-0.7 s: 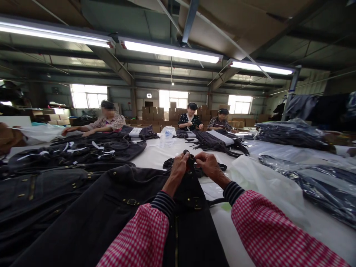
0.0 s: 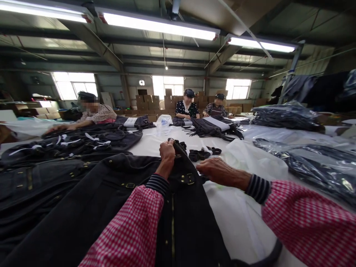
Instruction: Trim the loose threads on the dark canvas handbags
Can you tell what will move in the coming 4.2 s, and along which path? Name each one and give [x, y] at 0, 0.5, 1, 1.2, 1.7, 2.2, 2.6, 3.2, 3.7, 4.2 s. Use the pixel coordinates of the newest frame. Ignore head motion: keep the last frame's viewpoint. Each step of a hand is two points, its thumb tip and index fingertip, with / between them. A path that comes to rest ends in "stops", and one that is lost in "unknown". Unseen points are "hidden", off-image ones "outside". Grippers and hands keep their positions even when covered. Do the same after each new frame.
dark canvas handbag with tan lining: [170, 208] [170, 214] [173, 221] [170, 233] [169, 243] [163, 239] [163, 223] [163, 225] [165, 233] [164, 232]
left hand: [172, 139]/[175, 144] [180, 141]/[179, 146] [204, 188]/[215, 190] [198, 207]/[202, 208] [178, 231]/[176, 230] [172, 217]/[175, 227] [167, 224]/[183, 215] [175, 226]/[187, 225] [177, 226]/[177, 226] [174, 217]/[176, 220]
right hand: [203, 171]/[200, 175] [226, 240]/[236, 245] [212, 216]/[210, 216] [213, 217]/[204, 212] [217, 220]/[209, 223] [187, 199]/[187, 201] [186, 196]/[184, 195] [181, 196]/[178, 193] [195, 204]/[187, 200] [192, 228]/[201, 228]

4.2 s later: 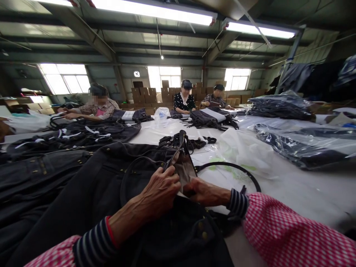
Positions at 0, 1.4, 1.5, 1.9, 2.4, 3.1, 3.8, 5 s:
dark canvas handbag with tan lining: [164, 204] [165, 207] [165, 206] [165, 206] [161, 194] [164, 198] [166, 199] [164, 201]
left hand: [171, 192]/[174, 194] [173, 194]/[178, 191] [174, 193]/[177, 192] [174, 192]/[176, 192] [168, 184]/[178, 182] [168, 186]/[177, 191] stops
right hand: [187, 200]/[195, 199] [190, 196]/[183, 190] [190, 196]/[184, 191] [190, 192]/[178, 186] [186, 192]/[177, 186] [237, 172]/[235, 175] [242, 214]/[243, 222] [211, 167]/[212, 170]

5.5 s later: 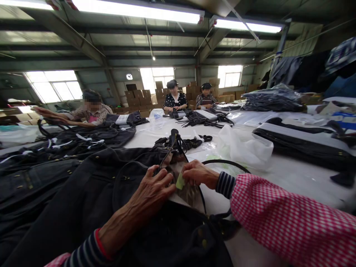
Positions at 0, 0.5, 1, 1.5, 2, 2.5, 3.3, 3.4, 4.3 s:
dark canvas handbag with tan lining: [159, 211] [160, 212] [158, 213] [161, 215] [161, 217] [157, 214] [155, 203] [156, 202] [161, 202]
left hand: [170, 187]/[172, 190] [169, 186]/[171, 192] [152, 203]/[163, 203] [166, 210]/[171, 206] [169, 216]/[174, 215] [178, 194]/[171, 204] [170, 178]/[170, 183] [168, 176]/[170, 176] [173, 172]/[174, 175]
right hand: [185, 178]/[184, 179] [177, 184]/[178, 184] [187, 191]/[181, 192] [201, 184]/[195, 186] [185, 212]/[186, 210] unknown

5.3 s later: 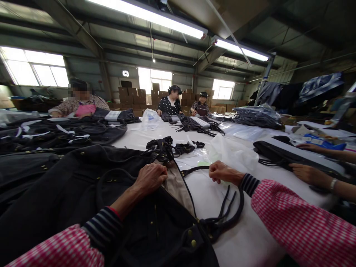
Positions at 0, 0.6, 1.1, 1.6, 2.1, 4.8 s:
dark canvas handbag with tan lining: [150, 211] [151, 215] [152, 218] [150, 218] [150, 218] [152, 167]
left hand: [164, 176]/[165, 179] [164, 176]/[165, 178] [162, 175]/[163, 178] [161, 175]/[161, 178] [162, 177]/[163, 179] [173, 174]/[172, 169]
right hand: [212, 178]/[213, 180] [204, 184]/[205, 185] [193, 182]/[193, 184] [172, 189]/[173, 190] [170, 188]/[172, 189] [176, 168]/[175, 172]

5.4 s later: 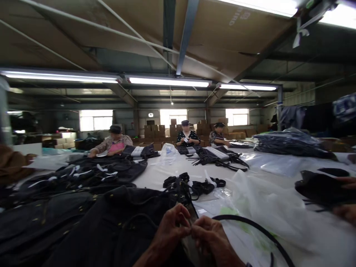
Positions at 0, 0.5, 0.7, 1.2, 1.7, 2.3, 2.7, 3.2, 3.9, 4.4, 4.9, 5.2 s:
dark canvas handbag with tan lining: [156, 237] [149, 257] [150, 252] [146, 246] [149, 242] [150, 242] outside outside [165, 254] [167, 230] [164, 247] [167, 251]
left hand: [191, 233]/[190, 221] [193, 238]/[191, 225] [192, 233]/[193, 229] [190, 233]/[191, 233] [188, 233]/[190, 234] [190, 228]/[190, 230] [194, 231]/[194, 228] [191, 240]/[189, 241] [193, 225]/[189, 232] [191, 218]/[189, 233] [190, 222]/[178, 232] [191, 220]/[179, 232]
right hand: [191, 227]/[194, 233] [191, 231]/[196, 241] [194, 226]/[198, 237] [192, 226]/[196, 238] [192, 226]/[195, 238] [194, 222]/[198, 234] [200, 221]/[204, 226] [204, 219]/[206, 218] [189, 228]/[195, 236] [188, 213]/[193, 235] [188, 218]/[201, 239] [189, 227]/[202, 240]

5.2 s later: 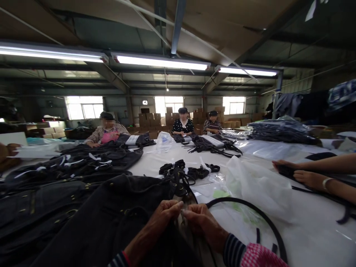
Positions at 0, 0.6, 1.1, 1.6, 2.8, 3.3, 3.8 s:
dark canvas handbag with tan lining: [161, 231] [160, 257] [153, 239] [158, 231] [164, 249] [162, 249] [164, 245]
left hand: [184, 203]/[174, 214] [187, 217]/[178, 216] [185, 213]/[181, 222] [186, 209]/[186, 220] [188, 205]/[188, 215] [193, 210]/[193, 216] [193, 209]/[193, 215]
right hand: [183, 209]/[195, 220] [185, 207]/[187, 213] [184, 208]/[189, 216] [185, 204]/[185, 206] [192, 191]/[195, 200] [193, 187]/[198, 190] [222, 177]/[221, 179]

